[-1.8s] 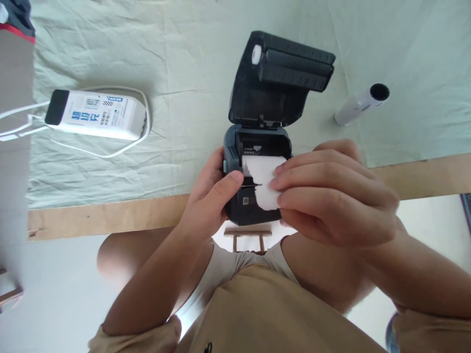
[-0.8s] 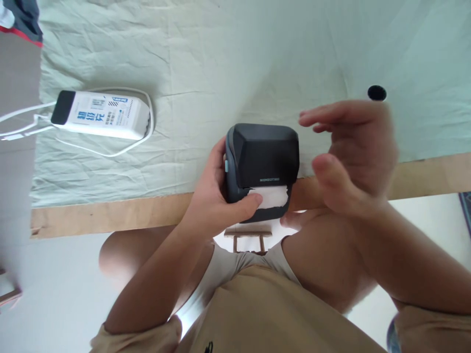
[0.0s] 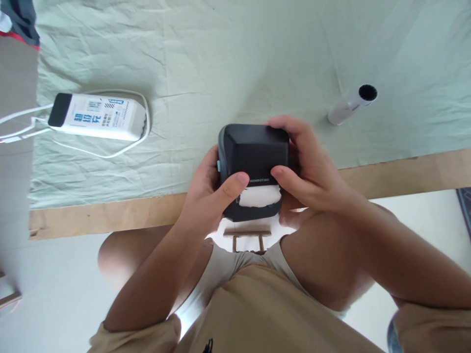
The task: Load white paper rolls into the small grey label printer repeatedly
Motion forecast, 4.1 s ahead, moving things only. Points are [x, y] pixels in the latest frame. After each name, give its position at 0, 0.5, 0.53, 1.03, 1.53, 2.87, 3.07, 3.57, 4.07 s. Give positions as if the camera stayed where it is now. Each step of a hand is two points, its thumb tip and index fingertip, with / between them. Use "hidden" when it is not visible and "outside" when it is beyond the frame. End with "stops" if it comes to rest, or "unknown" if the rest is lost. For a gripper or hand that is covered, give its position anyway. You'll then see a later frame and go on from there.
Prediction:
thick white paper roll with small core: [260, 196] [260, 198] [260, 197] [257, 193] [261, 174] [312, 129] [305, 133] stops
thin white paper roll with wide black core: [352, 104] [352, 104] [352, 104] [352, 104] [352, 104] [352, 104] [352, 104] [349, 110] [325, 152]
left hand: [250, 164]/[244, 150] [227, 157]/[238, 150] [220, 153]/[235, 150] [209, 148]/[227, 157] [213, 143]/[236, 159] [240, 152]/[244, 153] [234, 154]/[240, 152] [234, 152]/[245, 151] [241, 150]/[247, 153]
right hand: [268, 169]/[262, 128] [265, 170]/[256, 127] [266, 168]/[258, 126] [275, 177]/[267, 140] [300, 152]/[309, 135] [290, 144]/[297, 127] [305, 141]/[310, 118] [334, 129]/[338, 87] [290, 157]/[299, 124]

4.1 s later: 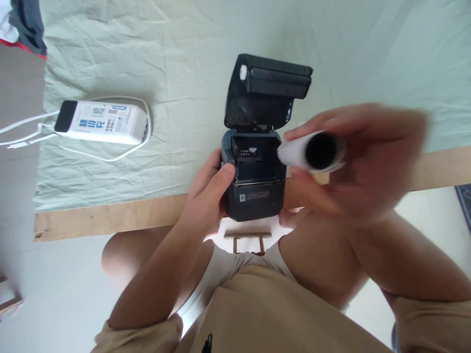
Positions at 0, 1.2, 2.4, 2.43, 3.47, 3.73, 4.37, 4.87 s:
small grey label printer: [254, 174] [251, 173] [252, 173] [252, 173] [251, 170] [251, 170] [246, 168] [247, 170]
thin white paper roll with wide black core: [309, 152] [252, 167] [257, 195] [257, 195] [250, 189] [252, 164] [322, 126] [390, 96]
left hand: [238, 152]/[244, 155] [254, 191]/[232, 140] [226, 163]/[240, 152] [227, 163]/[241, 151] [212, 151]/[225, 163] [218, 142]/[242, 156] [231, 147]/[236, 149] [227, 149]/[235, 150]
right hand: [284, 158]/[289, 127] [256, 208]/[262, 208] [266, 170]/[304, 177] [265, 170]/[303, 177] unknown

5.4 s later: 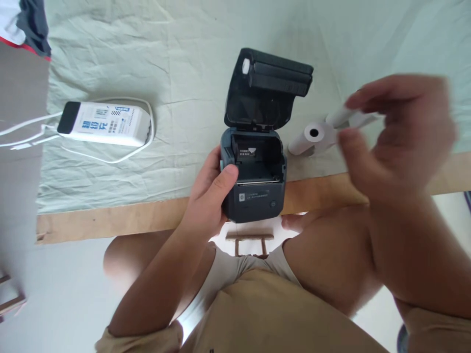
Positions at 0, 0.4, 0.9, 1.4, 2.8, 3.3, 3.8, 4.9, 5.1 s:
thick white paper roll with small core: [307, 138] [317, 125] [260, 156] [260, 173] [261, 200] stops
left hand: [231, 153]/[241, 153] [235, 154]/[242, 154] [231, 159]/[241, 152] [257, 191]/[244, 147] [258, 177]/[243, 150] [258, 175]/[245, 154] [257, 176]/[242, 153] [221, 150]/[230, 173] [219, 140]/[240, 166]
right hand: [326, 130]/[335, 94] [294, 142]/[325, 115] [268, 151]/[265, 162] [288, 165]/[301, 126] unknown

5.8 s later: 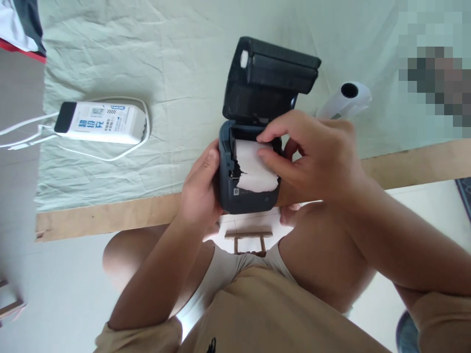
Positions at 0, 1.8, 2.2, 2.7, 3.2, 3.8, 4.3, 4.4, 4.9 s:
thick white paper roll with small core: [255, 160] [326, 120] [301, 126] stops
thin white paper roll with wide black core: [341, 102] [341, 102] [341, 102] [344, 104] [271, 141] [247, 163] [257, 182] [256, 182] [253, 187]
left hand: [214, 138]/[237, 148] [225, 139]/[245, 144] [226, 142]/[245, 143] [230, 141]/[243, 146] [229, 145]/[242, 145] [252, 175]/[229, 129] [251, 177]/[230, 130] [245, 174]/[234, 135] [241, 157]/[244, 149]
right hand: [265, 144]/[266, 144] [295, 132]/[298, 125] [316, 134]/[329, 101] [314, 118]/[346, 75] [280, 136]/[304, 127] [257, 193]/[258, 180] [298, 122]/[309, 137] [278, 143]/[308, 164] [258, 158]/[303, 170]

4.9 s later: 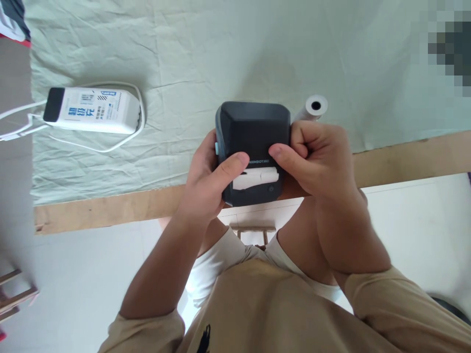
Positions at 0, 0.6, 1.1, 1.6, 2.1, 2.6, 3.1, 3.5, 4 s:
thin white paper roll with wide black core: [255, 177] [256, 178] [257, 173] [254, 180] [250, 181] [259, 149] [341, 100] [396, 67] [365, 84]
left hand: [242, 145]/[245, 136] [248, 140]/[246, 140] [249, 129]/[247, 132] [210, 123]/[224, 144] [214, 116]/[230, 152] [240, 130]/[246, 139] [240, 133]/[247, 144] [242, 136]/[247, 145] [242, 131]/[249, 144]
right hand: [260, 147]/[310, 160] [265, 146]/[306, 159] [262, 139]/[301, 155] [267, 149]/[305, 164] [264, 174]/[310, 163] [267, 134]/[276, 135] unknown

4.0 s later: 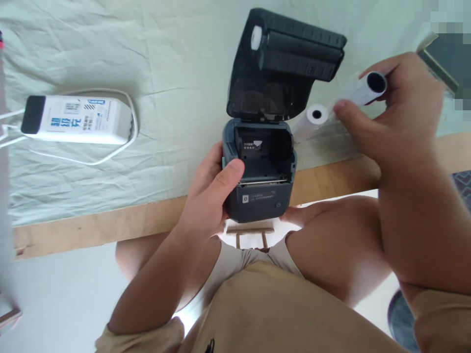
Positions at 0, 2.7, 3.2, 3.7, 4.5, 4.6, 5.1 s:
thick white paper roll with small core: [309, 121] [264, 167] [266, 192] [263, 186] [261, 153] [264, 156] [295, 147]
thin white paper roll with wide black core: [361, 92] [352, 99] stops
left hand: [246, 144]/[252, 155] [264, 194]/[238, 132] [261, 171]/[245, 143] [227, 137]/[241, 137] [215, 119]/[253, 150] [222, 123]/[252, 154] [234, 139]/[249, 154]
right hand: [319, 107]/[344, 92] [296, 149]/[335, 51] [274, 172]/[268, 118] [279, 167]/[270, 116] [321, 115]/[328, 112] [293, 126]/[295, 124] [286, 160]/[273, 127]

